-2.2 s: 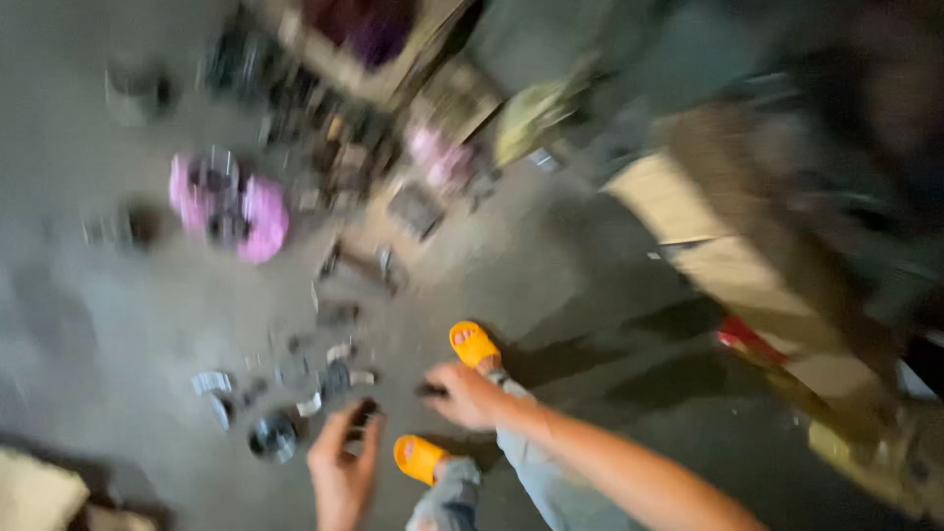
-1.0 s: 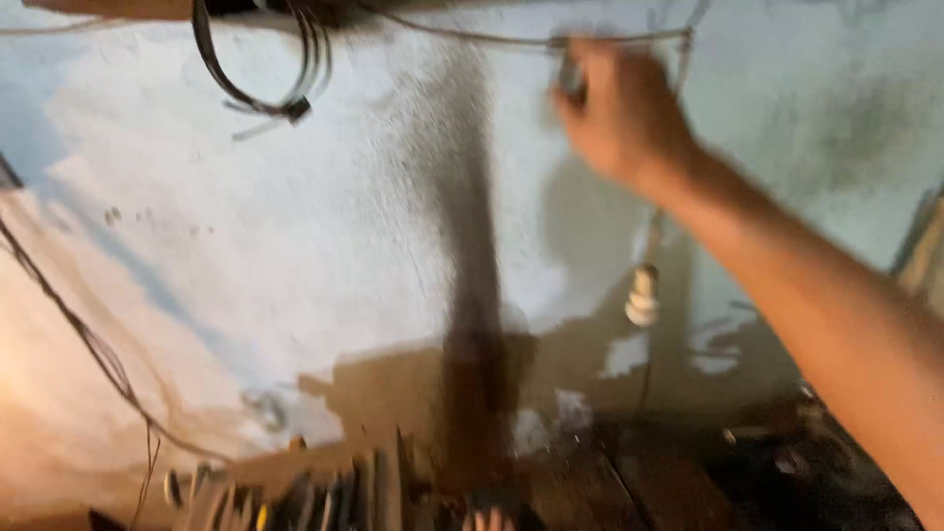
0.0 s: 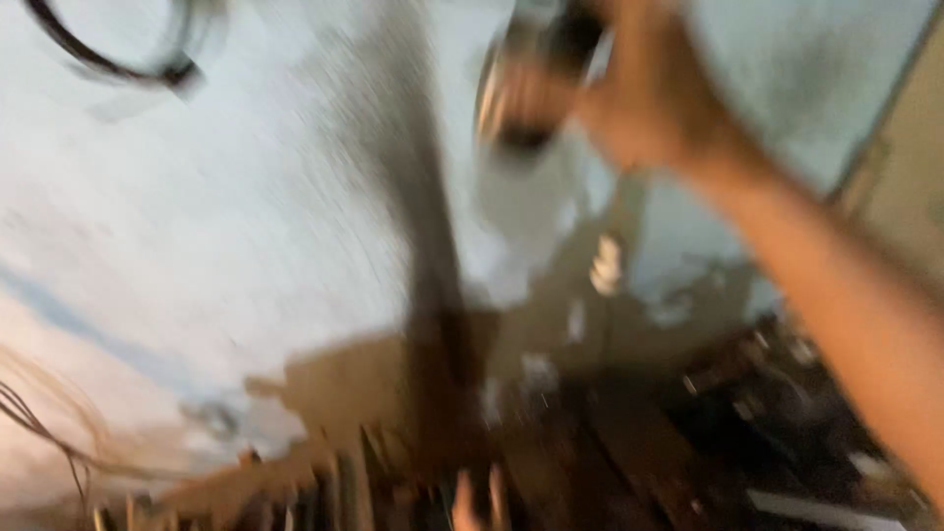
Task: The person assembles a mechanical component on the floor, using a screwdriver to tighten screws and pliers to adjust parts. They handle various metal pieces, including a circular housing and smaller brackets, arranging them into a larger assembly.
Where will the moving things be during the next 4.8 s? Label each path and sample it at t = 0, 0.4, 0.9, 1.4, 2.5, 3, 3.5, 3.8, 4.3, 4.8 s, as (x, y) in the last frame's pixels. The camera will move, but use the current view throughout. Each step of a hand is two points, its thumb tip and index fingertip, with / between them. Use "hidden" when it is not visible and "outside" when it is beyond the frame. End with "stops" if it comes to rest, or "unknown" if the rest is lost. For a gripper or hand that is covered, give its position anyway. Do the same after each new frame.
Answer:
cylindrical metal cup: (537, 81) (693, 444) (804, 523) outside outside outside (699, 519) (698, 522) (707, 498) (700, 497)
left hand: (504, 456)/(493, 443) (643, 444)/(670, 436) (723, 489)/(719, 499) outside outside/(680, 528) (653, 515)/(676, 509) (652, 496)/(687, 500) (657, 488)/(699, 505) (652, 485)/(678, 490) (671, 497)/(660, 480)
right hand: (501, 151)/(515, 74) (700, 438)/(691, 398) outside/(817, 467) outside/(811, 508) outside (733, 517)/(749, 520) (698, 432)/(686, 453) (710, 429)/(722, 455) (743, 523)/(705, 464) (736, 512)/(717, 478)

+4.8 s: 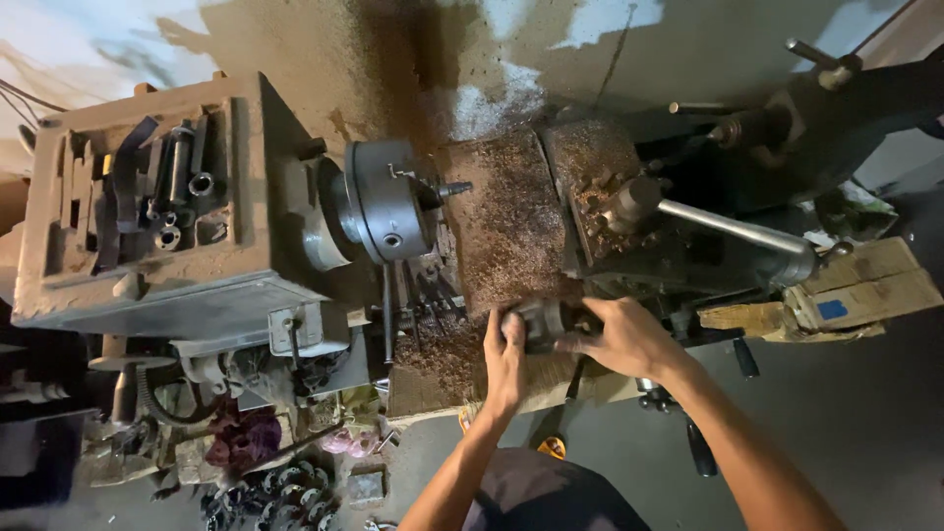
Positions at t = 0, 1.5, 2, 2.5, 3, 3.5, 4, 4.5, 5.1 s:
left hand: (516, 317)/(520, 302) (404, 244)/(404, 222) unknown

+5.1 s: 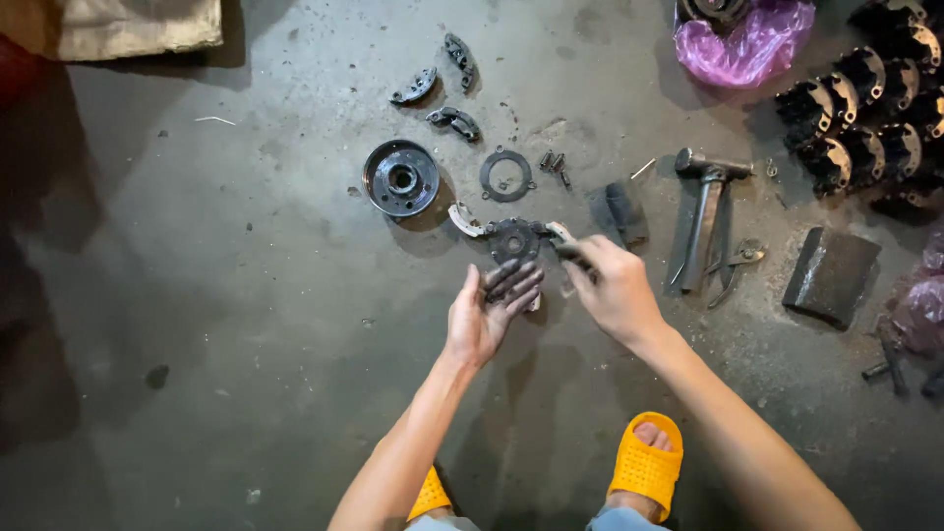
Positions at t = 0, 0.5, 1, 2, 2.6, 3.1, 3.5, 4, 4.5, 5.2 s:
three-shoe clutch assembly: (513, 243) (513, 243) (513, 243) (513, 243) (513, 243) (513, 243) (513, 243) (513, 243) (513, 243) (507, 264)
handful of small black pieces: (501, 289) (500, 294) (470, 295) (484, 287) (463, 290) (464, 284) (468, 288) (478, 286) hidden hidden
left hand: (469, 261)/(515, 262) (457, 263)/(515, 258) (466, 293)/(474, 287) (474, 289)/(481, 275) (469, 276)/(472, 282) (454, 270)/(475, 272) (456, 276)/(470, 284) (470, 284)/(474, 284) (438, 271)/(443, 267) (462, 262)/(461, 227)
right hand: (566, 267)/(560, 252) (513, 295)/(511, 277) (524, 237)/(528, 224) (501, 290)/(499, 271) (525, 268)/(530, 258) (530, 260)/(530, 237) (467, 289)/(469, 275) (478, 287)/(479, 272) (490, 256)/(492, 245) (486, 331)/(496, 333)

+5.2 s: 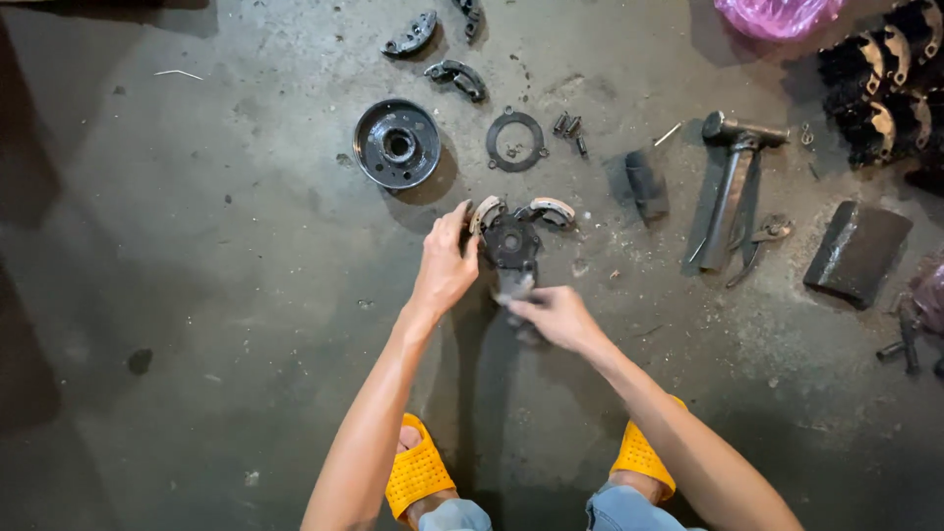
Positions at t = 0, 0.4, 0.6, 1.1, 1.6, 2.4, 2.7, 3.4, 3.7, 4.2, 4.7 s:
three-shoe clutch assembly: (510, 242) (507, 242) (503, 240) (504, 243) (510, 239) (512, 248) (514, 236) (496, 216) (478, 259) (434, 246) (455, 232)
left hand: (477, 240)/(469, 203) (481, 289)/(474, 203) (482, 285)/(467, 205) (490, 291)/(474, 214) (493, 286)/(479, 217) (497, 285)/(477, 256) (504, 288)/(488, 268) (477, 282)/(446, 262) (502, 297)/(449, 240) (500, 283)/(426, 196) (503, 285)/(441, 181)
right hand: (514, 308)/(525, 308) (559, 227)/(578, 229) (551, 238)/(564, 247) (542, 240)/(562, 253) (516, 283)/(492, 204) (545, 272)/(521, 211) (540, 241)/(532, 204) (487, 268)/(477, 188) (473, 281)/(464, 218) (492, 191)/(476, 183) (491, 267)/(468, 178)

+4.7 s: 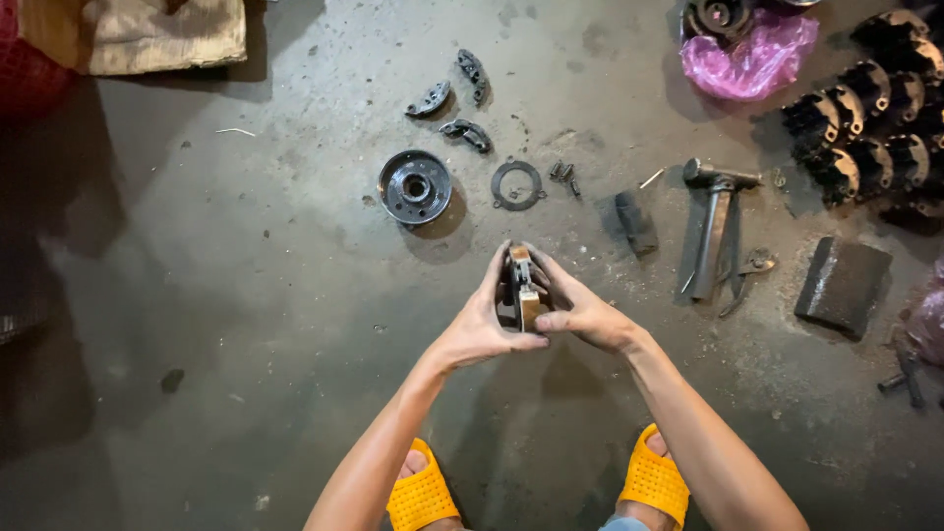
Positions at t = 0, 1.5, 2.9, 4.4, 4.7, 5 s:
three-shoe clutch assembly: (521, 291) (538, 318) (543, 285) (514, 295) (488, 300) (511, 292)
left hand: (544, 349)/(505, 243) (566, 368)/(548, 265) (494, 305)/(492, 278) (510, 313)/(493, 290) (495, 333)/(477, 267) (514, 330)/(503, 263)
right hand: (536, 330)/(525, 246) (555, 330)/(544, 261) (586, 244)/(600, 232) (542, 302)/(541, 279) (647, 258)/(650, 261) (646, 229)/(649, 228)

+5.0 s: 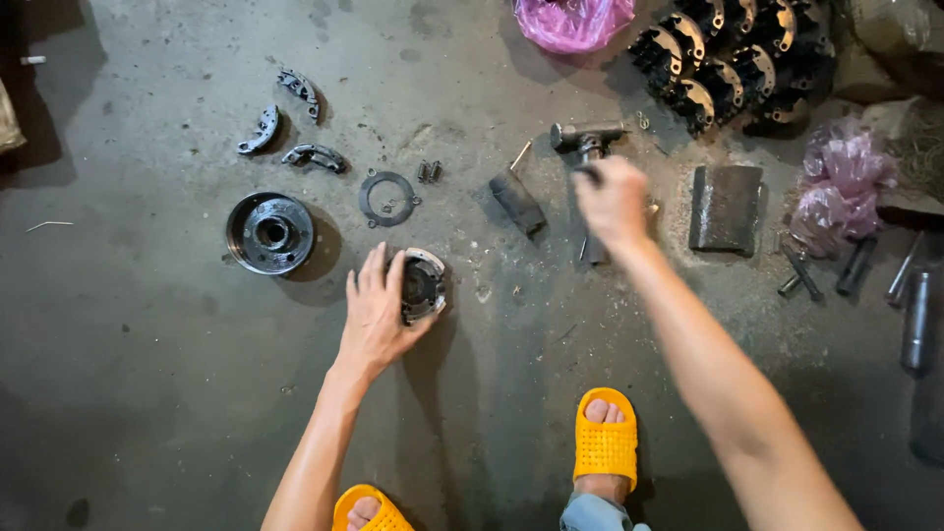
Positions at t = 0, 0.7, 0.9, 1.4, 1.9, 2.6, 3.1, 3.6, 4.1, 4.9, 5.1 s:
three-shoe clutch assembly: (415, 285) (420, 286) (443, 282) (487, 291) (482, 305) (482, 305) (480, 307) (486, 307) (488, 305) (486, 310) (491, 324)
metal hammer: (592, 162) (581, 171) (637, 280) stops
thin screwdriver: (583, 248) (583, 248) (584, 259) (589, 295) (554, 306) (508, 296) (505, 304) (487, 321) (478, 322) hidden hidden
left hand: (428, 323)/(400, 253) (413, 296)/(391, 262) (417, 286)/(404, 259) (488, 334)/(459, 257) (439, 318)/(422, 288) (422, 311)/(426, 295) (458, 324)/(446, 274) (472, 319)/(454, 276) (473, 311)/(456, 284) (474, 306)/(453, 294) (481, 317)/(461, 302)
right hand: (574, 178)/(578, 176) (572, 191)/(592, 189) (634, 223)/(656, 225) (589, 311)/(583, 285) (557, 299)/(544, 289) (528, 305)/(540, 306) (529, 312)/(533, 313) (506, 343)/(506, 336) (497, 346)/(491, 333) (475, 287)/(486, 284) (503, 288)/(510, 284)

